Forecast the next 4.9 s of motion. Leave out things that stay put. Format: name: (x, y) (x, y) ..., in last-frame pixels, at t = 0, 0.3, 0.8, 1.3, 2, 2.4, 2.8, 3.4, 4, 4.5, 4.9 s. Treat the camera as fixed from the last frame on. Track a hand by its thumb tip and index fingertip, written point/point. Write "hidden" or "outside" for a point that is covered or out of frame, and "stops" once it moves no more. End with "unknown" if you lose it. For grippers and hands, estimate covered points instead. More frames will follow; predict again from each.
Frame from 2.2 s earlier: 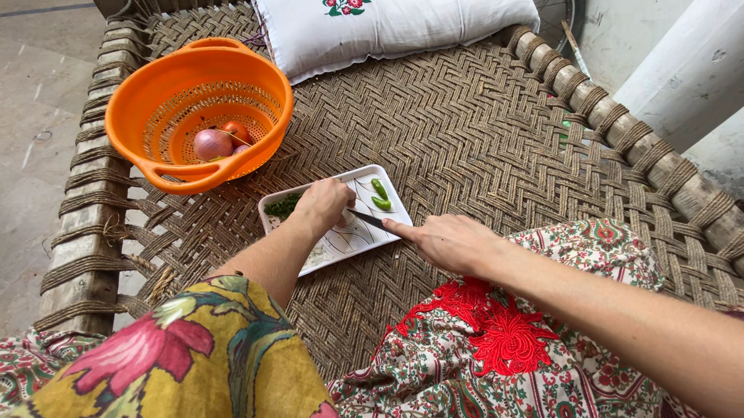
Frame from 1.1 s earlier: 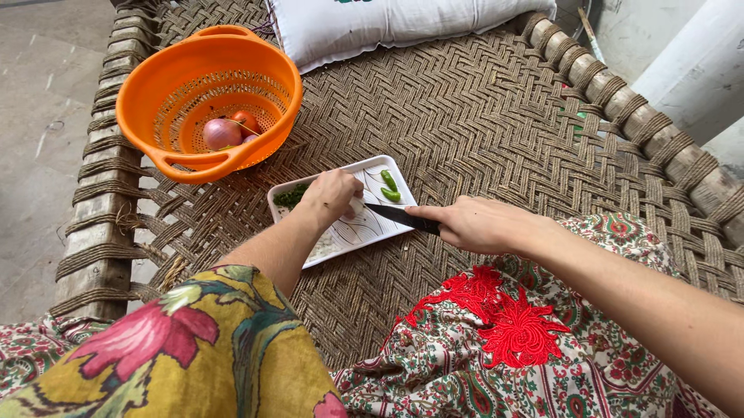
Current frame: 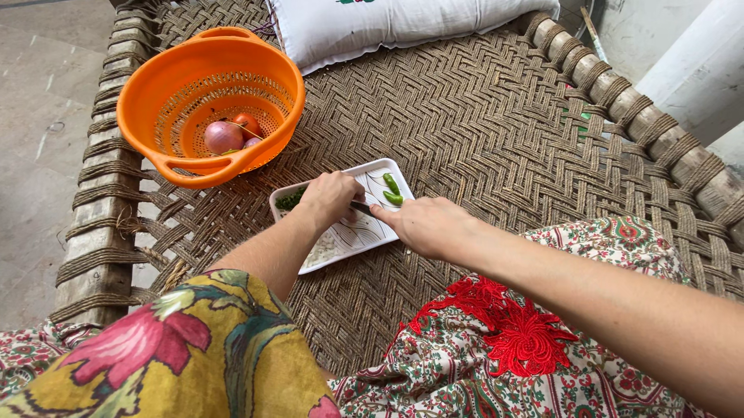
black kitchen knife: (401, 224) (390, 219) (402, 235) (405, 237) (404, 236) (403, 235) (403, 233) (412, 235) (414, 230) (408, 231) (405, 230)
left hand: (349, 221)/(358, 202) (350, 218)/(356, 202) (351, 200)/(357, 200) (352, 202)/(352, 202) (350, 222)/(366, 196) (352, 221)/(366, 205) (352, 220)/(367, 207) (352, 217)/(364, 203) (350, 217)/(366, 202) (348, 223)/(364, 205) (347, 224)/(363, 206)
right hand: (401, 220)/(373, 206) (382, 216)/(357, 205) (413, 244)/(366, 208) (412, 242)/(371, 214) (415, 242)/(377, 214) (411, 241)/(375, 211) (411, 249)/(370, 210) (418, 235)/(380, 215) (421, 238)/(390, 213) (418, 228)/(380, 213) (415, 226)/(376, 212)

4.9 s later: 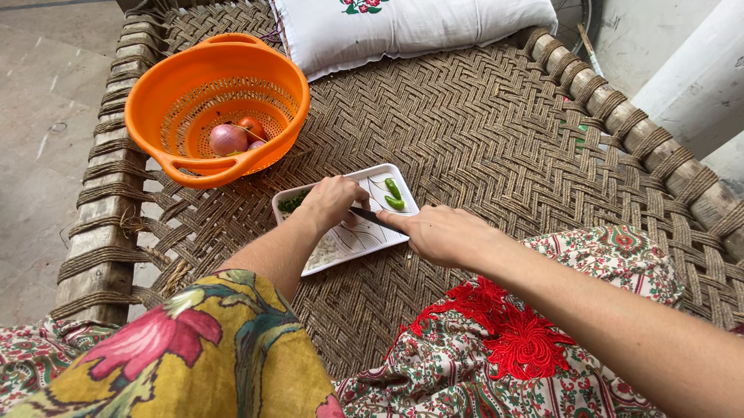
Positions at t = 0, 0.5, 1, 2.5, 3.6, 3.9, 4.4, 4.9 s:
black kitchen knife: (407, 231) (403, 231) (393, 219) (411, 248) (451, 240) (426, 212) (392, 209) (387, 205)
right hand: (418, 226)/(379, 212) (407, 223)/(374, 210) (411, 221)/(370, 206) (419, 256)/(385, 222) (466, 259)/(468, 259) (409, 229)/(417, 225) (376, 225)/(383, 225) (370, 218)/(383, 227)

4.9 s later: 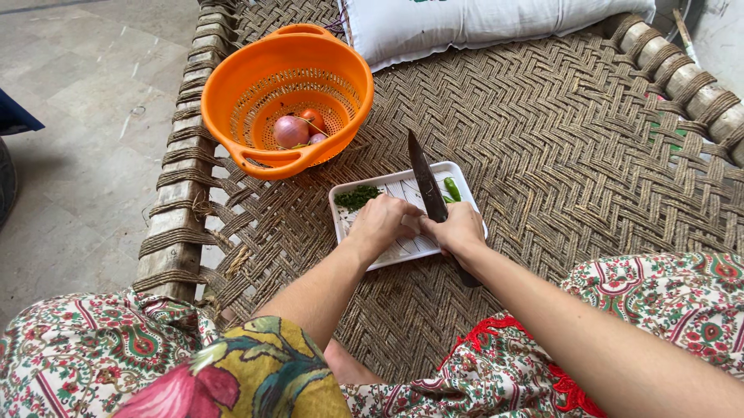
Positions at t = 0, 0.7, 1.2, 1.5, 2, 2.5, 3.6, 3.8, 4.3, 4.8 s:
black kitchen knife: (438, 210) (441, 211) (459, 204) (461, 221) (436, 227) (493, 217) (465, 224) (454, 221) (463, 239) (478, 228)
peeled white onion piece: (413, 224) (413, 225) (411, 226) (410, 228) (412, 227) (404, 227) stops
left hand: (410, 235)/(419, 214) (414, 238)/(421, 212) (407, 237)/(417, 215) (404, 234)/(415, 217) (407, 234)/(414, 219) (407, 231)/(407, 217) (395, 234)/(405, 218) (397, 234)/(404, 219) (397, 232)/(409, 217) (396, 229)/(409, 216)
right hand: (420, 222)/(433, 233) (423, 225)/(430, 220) (452, 191)/(460, 187) (454, 225)/(451, 220) (423, 242)/(421, 231) (502, 217)/(520, 233) (458, 215)/(430, 213) (446, 215)/(418, 214) (457, 240)/(435, 220) (477, 234)/(463, 222)

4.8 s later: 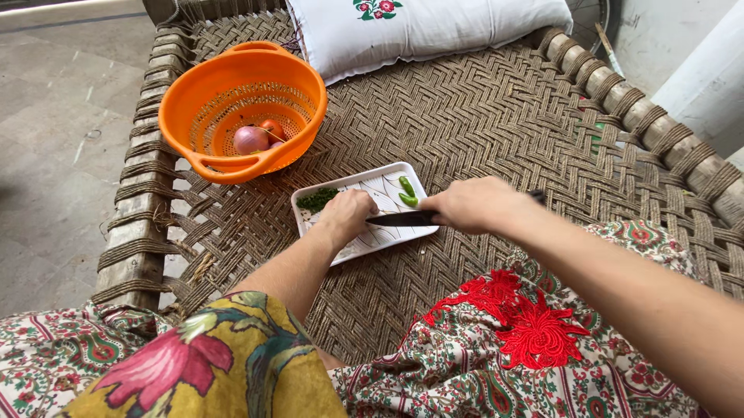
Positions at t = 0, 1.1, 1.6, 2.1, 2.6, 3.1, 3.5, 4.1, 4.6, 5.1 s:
black kitchen knife: (435, 216) (399, 208) (397, 205) (396, 202) (393, 195) (402, 215) (413, 240) (411, 247) stops
peeled white onion piece: (367, 222) (376, 223) (375, 223) (374, 218) (374, 210) stops
left hand: (363, 225)/(375, 212) (371, 229)/(373, 213) (371, 226)/(377, 212) (373, 223)/(374, 210) (368, 209)/(371, 202) (367, 208)/(370, 196) (367, 209)/(370, 193) (365, 204)/(368, 195) (368, 211)/(370, 193) (367, 213)/(367, 195)
right hand: (434, 220)/(423, 212) (392, 225)/(387, 215) (385, 222)/(386, 214) (382, 217)/(382, 210) (383, 213)/(385, 206) (403, 217)/(402, 185) (412, 240)/(411, 209) (413, 246)/(400, 206) (414, 242)/(397, 207) (414, 247)/(401, 221)

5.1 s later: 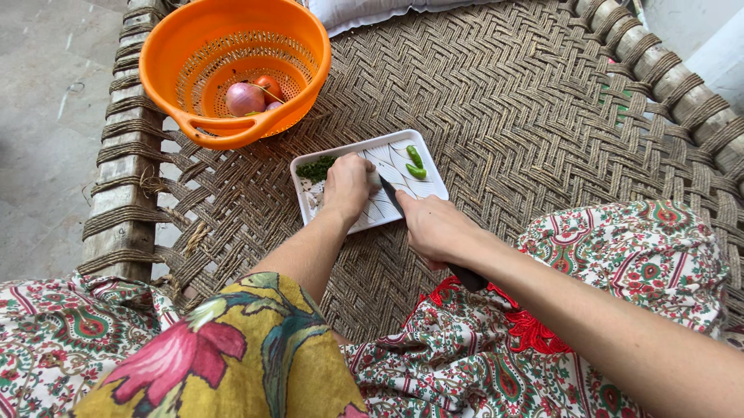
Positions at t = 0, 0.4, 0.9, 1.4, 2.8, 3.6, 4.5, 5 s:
black kitchen knife: (415, 225) (417, 226) (427, 231) (414, 217) (419, 227) (404, 210) (408, 218) (403, 214)
right hand: (421, 227)/(407, 198) (419, 226)/(407, 207) (430, 227)/(411, 199) (414, 217)/(395, 175) (419, 225)/(401, 182) (402, 206)/(384, 179) (405, 214)/(390, 172) (401, 210)/(384, 172)

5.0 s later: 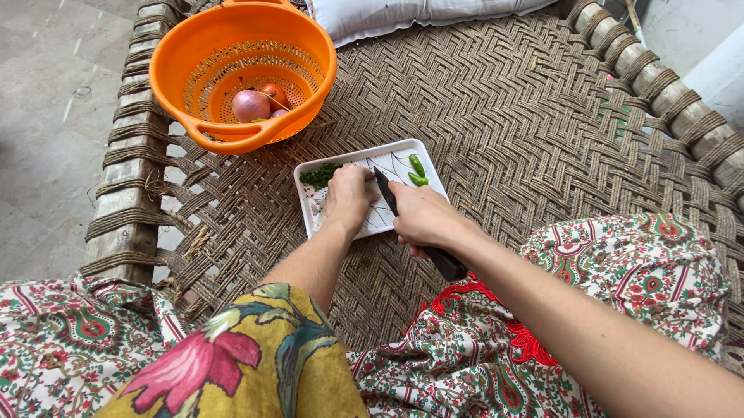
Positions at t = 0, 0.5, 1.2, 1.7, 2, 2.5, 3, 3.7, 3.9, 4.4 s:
black kitchen knife: (409, 222) (398, 222) (403, 232) (409, 231) (418, 244) (409, 227) (401, 224) (404, 226) (404, 229) (403, 240)
left hand: (370, 195)/(373, 176) (370, 185)/(370, 173) (369, 187)/(370, 180) (370, 189)/(369, 181) (371, 194)/(370, 182) (367, 195)/(371, 191) (370, 194)/(371, 189) (364, 194)/(368, 194) (365, 194)/(368, 193) (360, 189)/(364, 186)
right hand: (408, 218)/(391, 180) (398, 217)/(388, 187) (404, 232)/(394, 195) (409, 236)/(400, 217) (417, 241)/(406, 219) (408, 222)/(392, 184) (399, 219)/(384, 196) (403, 225)/(389, 207) (402, 229)/(391, 213) (401, 238)/(390, 211)

